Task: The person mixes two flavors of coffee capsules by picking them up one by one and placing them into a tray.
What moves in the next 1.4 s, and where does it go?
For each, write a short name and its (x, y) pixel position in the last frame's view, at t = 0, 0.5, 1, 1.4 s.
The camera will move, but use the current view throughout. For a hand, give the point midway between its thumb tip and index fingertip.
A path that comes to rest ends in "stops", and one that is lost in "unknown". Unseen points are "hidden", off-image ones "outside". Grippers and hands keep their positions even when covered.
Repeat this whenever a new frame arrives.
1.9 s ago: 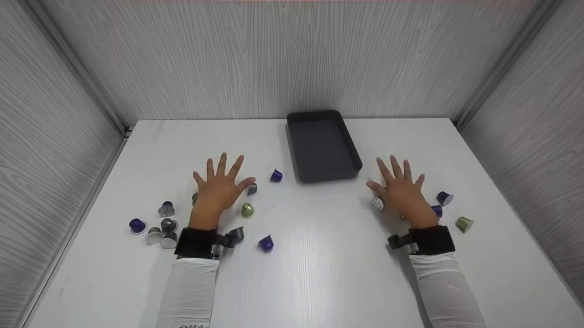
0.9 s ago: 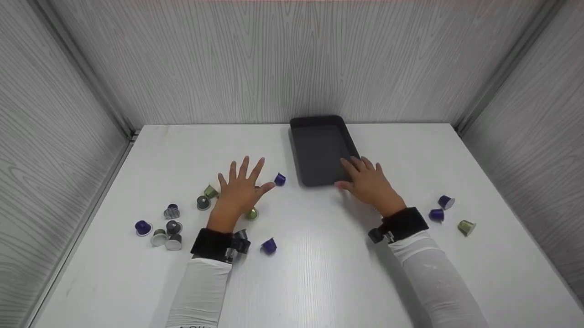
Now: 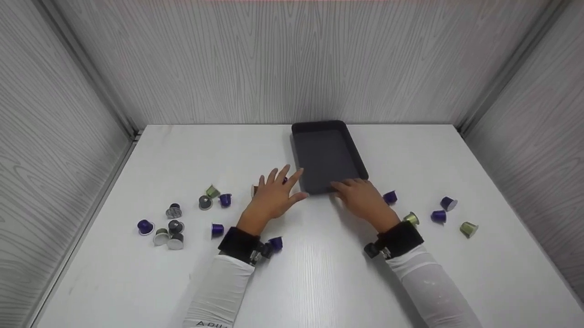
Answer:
dark gray rectangular tray: (328, 157) (330, 162) (330, 167) (327, 172)
left hand: (301, 178) (313, 191) (304, 199) (293, 198)
right hand: (330, 185) (334, 192) (333, 198) (331, 203)

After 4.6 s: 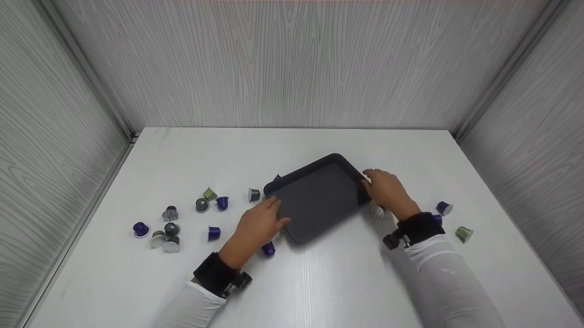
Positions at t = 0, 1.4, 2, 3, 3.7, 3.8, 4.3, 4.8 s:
dark gray rectangular tray: (318, 197) (321, 205) (326, 212) stops
left hand: (280, 206) (270, 198) (273, 204) (275, 197) (275, 205) stops
right hand: (359, 173) (371, 204) (377, 219) (383, 196) (378, 205) (378, 204) (381, 211) (381, 209)

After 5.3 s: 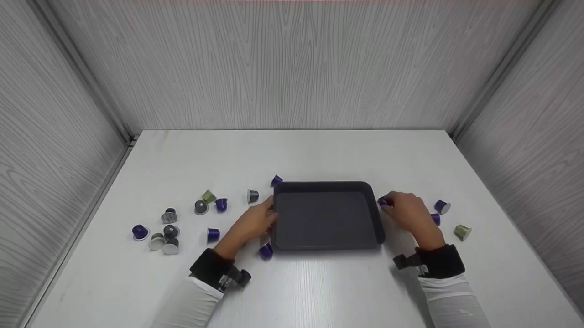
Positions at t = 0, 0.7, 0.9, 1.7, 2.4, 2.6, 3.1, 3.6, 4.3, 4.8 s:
purple coffee capsule: (386, 201) (368, 187) (360, 186) (347, 189) stops
right hand: (380, 199) (361, 185) (353, 183) (344, 190) (345, 188) (345, 186) (353, 179) (362, 176) (377, 187) (382, 195)

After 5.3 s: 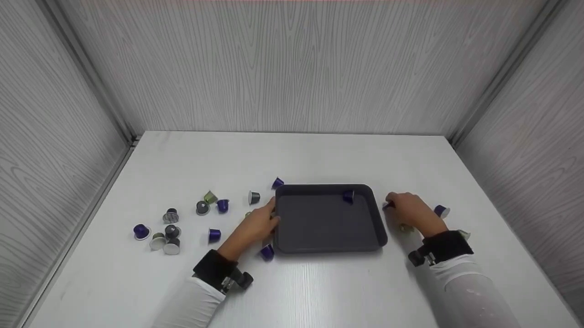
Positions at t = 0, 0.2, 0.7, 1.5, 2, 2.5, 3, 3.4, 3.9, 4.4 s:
purple coffee capsule: (389, 205) (388, 205) (390, 201) (372, 191) (357, 190) (344, 190) (338, 195) (336, 206) stops
right hand: (385, 203) (383, 202) (383, 196) (367, 187) (352, 186) (338, 188) (333, 191) (334, 193) (339, 188) (345, 186)

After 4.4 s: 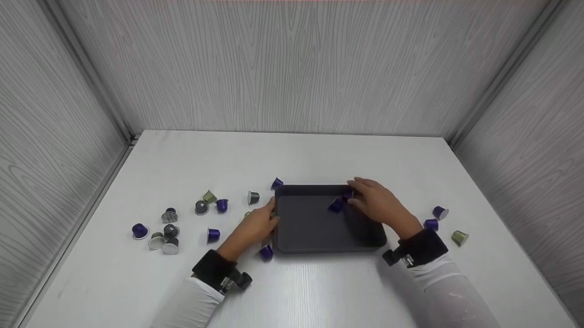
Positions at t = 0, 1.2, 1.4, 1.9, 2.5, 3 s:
left hand: (273, 201) (273, 201) (274, 201) (273, 195) (275, 175) (275, 167)
right hand: (345, 187) (364, 195) (367, 198) (368, 200) (369, 205) (369, 205)

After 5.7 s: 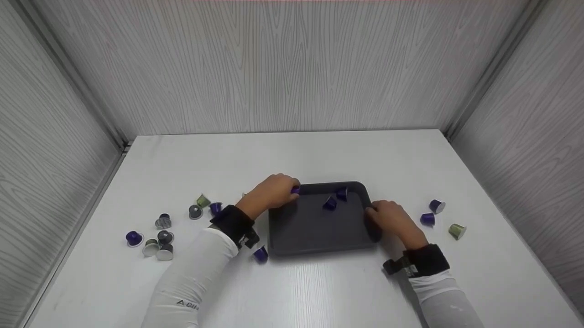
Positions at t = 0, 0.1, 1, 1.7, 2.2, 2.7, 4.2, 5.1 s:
purple coffee capsule: (296, 190) (298, 192) (312, 209) stops
left hand: (294, 189) (295, 192) (307, 208) (305, 206) (285, 206) (264, 207) (243, 216) (243, 213)

